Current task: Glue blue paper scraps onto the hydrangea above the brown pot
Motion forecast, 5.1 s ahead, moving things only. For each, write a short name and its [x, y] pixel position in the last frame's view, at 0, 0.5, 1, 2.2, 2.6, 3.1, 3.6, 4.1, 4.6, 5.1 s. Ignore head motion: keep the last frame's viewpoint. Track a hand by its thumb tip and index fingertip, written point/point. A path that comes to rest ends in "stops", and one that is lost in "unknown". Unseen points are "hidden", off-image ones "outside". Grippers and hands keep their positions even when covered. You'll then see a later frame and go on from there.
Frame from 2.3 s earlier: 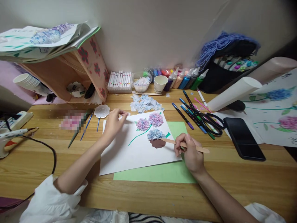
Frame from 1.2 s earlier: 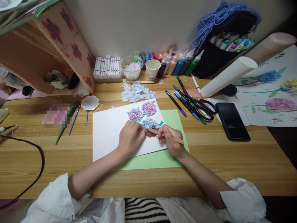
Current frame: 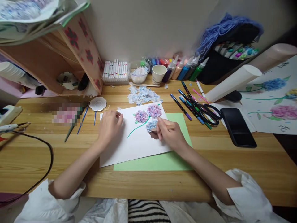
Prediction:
wooden craft stick: [162, 128] [173, 139] [180, 141] [161, 132] [172, 131] [178, 130] [181, 129] [183, 134] [179, 136] [173, 128]
left hand: [122, 115]/[121, 118] [117, 108]/[116, 111] [142, 125]/[140, 127] [144, 127]/[144, 130] [141, 126]/[142, 129] [131, 101]/[131, 101] [139, 103]/[137, 104] [155, 132]/[154, 134] [157, 129]/[155, 130] [150, 123]/[147, 126]
right hand: [157, 118]/[159, 133] [171, 130]/[165, 142] [180, 133]/[171, 144] [154, 124]/[155, 134] [170, 120]/[168, 136] [179, 120]/[174, 132] [186, 118]/[179, 131] [188, 124]/[178, 138] [177, 128]/[172, 139] [167, 119]/[169, 132]

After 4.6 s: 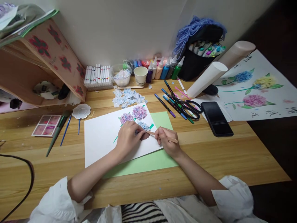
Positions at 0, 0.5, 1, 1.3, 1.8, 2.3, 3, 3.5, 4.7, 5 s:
wooden craft stick: [162, 136] [155, 129] [165, 128] [168, 129] [170, 130] [170, 130] [170, 129] [169, 122] [172, 125] [174, 126]
left hand: [143, 130]/[141, 132] [134, 126]/[132, 130] [127, 119]/[125, 123] [122, 106]/[122, 107] [122, 103]/[122, 105] [118, 100]/[118, 102] [133, 102]/[132, 103] [135, 103]/[133, 105] [134, 106]/[134, 107] [136, 110]/[136, 112]
right hand: [159, 129]/[156, 140] [149, 121]/[152, 134] [162, 116]/[161, 131] [168, 118]/[163, 132] [170, 119]/[164, 133] [171, 119]/[165, 133] [171, 118]/[165, 132] [167, 119]/[160, 125] [171, 117]/[162, 127] [174, 117]/[164, 127]

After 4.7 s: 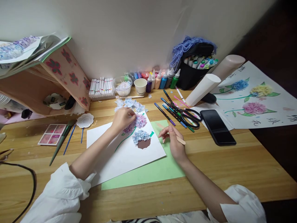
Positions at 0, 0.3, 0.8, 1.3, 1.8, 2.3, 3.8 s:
wooden craft stick: [171, 134] [173, 135] [169, 147] [167, 145] [163, 139] [174, 131] [130, 105]
white sheet with hydrangea collage: [123, 148] [123, 148] [123, 148] [123, 148] [123, 148] hidden [136, 168]
left hand: [135, 115]/[135, 116] [137, 120]/[137, 121] [148, 142]/[148, 143] [148, 138]/[146, 143] [147, 150]/[146, 153] unknown
right hand: [170, 126]/[162, 136] [173, 127]/[164, 136] [167, 138]/[165, 155] [163, 137]/[162, 151] [159, 131]/[161, 146] [173, 119]/[172, 135] [130, 114]/[139, 109]

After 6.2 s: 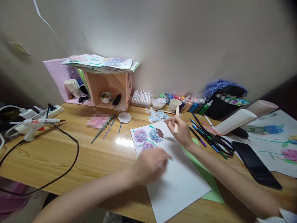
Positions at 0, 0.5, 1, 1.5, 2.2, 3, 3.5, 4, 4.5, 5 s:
wooden craft stick: [177, 119] [187, 140] [187, 138] [181, 134] [180, 138] [176, 139] [175, 140] [178, 136] [179, 141] [178, 139]
white sheet with hydrangea collage: [165, 164] [166, 162] [166, 162] [174, 172] [172, 168] stops
left hand: [168, 161]/[175, 162] [143, 134]/[142, 135] [137, 128]/[136, 130] [146, 135]/[144, 138] [160, 140]/[159, 143] [161, 141]/[158, 144] [162, 139]/[159, 143] [154, 137]/[153, 140] [146, 166]/[141, 168] [153, 143]/[149, 145]
right hand: [168, 123]/[171, 126] [171, 145]/[181, 143] [175, 140]/[185, 141] [174, 141]/[183, 138] [186, 132]/[178, 141] [180, 134]/[174, 143] [176, 135]/[172, 144] [185, 127]/[179, 138] [184, 132]/[178, 142] [185, 132]/[178, 140]

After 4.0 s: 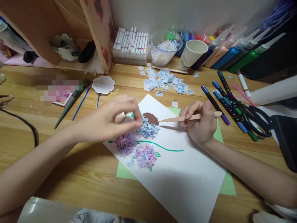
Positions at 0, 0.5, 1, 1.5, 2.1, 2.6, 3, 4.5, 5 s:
wooden craft stick: [189, 118] [189, 127] [190, 123] [180, 113] [179, 118] [179, 122] [176, 121] [182, 112] [185, 109]
left hand: [143, 124]/[141, 127] [131, 161]/[125, 161] [142, 130]/[137, 131] [154, 121]/[153, 117] [152, 123]/[152, 119] [151, 122]/[152, 116] [152, 123]/[153, 117] [189, 158]/[179, 154] [150, 86]/[145, 90]
right hand: [209, 101]/[191, 120] [207, 112]/[188, 128] [208, 112]/[187, 125] [193, 92]/[180, 113] [188, 106]/[175, 121] [187, 112]/[174, 126] [183, 110]/[172, 125] [199, 93]/[181, 111] [203, 90]/[183, 109]

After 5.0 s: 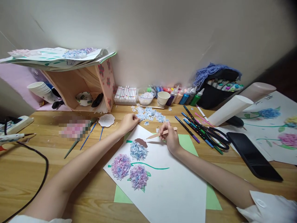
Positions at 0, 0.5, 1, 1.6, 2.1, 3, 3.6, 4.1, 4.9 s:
wooden craft stick: [162, 133] [162, 133] [154, 133] [152, 137] [151, 141] [157, 131] [157, 131] [154, 133] [150, 134]
small blue paper scrap: hidden [136, 118] [138, 140] [139, 145] [139, 144] hidden hidden hidden hidden
small blue paper scrap: hidden hidden hidden hidden hidden [148, 123] [141, 123] [137, 140] [134, 141]
left hand: [140, 119]/[137, 122] [135, 118]/[134, 120] [139, 141]/[137, 142] [137, 144]/[136, 146] [138, 139]/[136, 142] [148, 123]/[145, 124] [143, 124]/[137, 123] [136, 142]/[135, 137] [134, 140]/[133, 137]
right hand: [168, 121]/[162, 133] [167, 121]/[162, 134] [159, 120]/[155, 133] [155, 126]/[151, 139] [150, 132]/[150, 145] [162, 118]/[157, 132] [162, 118]/[157, 132] [161, 118]/[155, 132] [151, 124]/[148, 136]

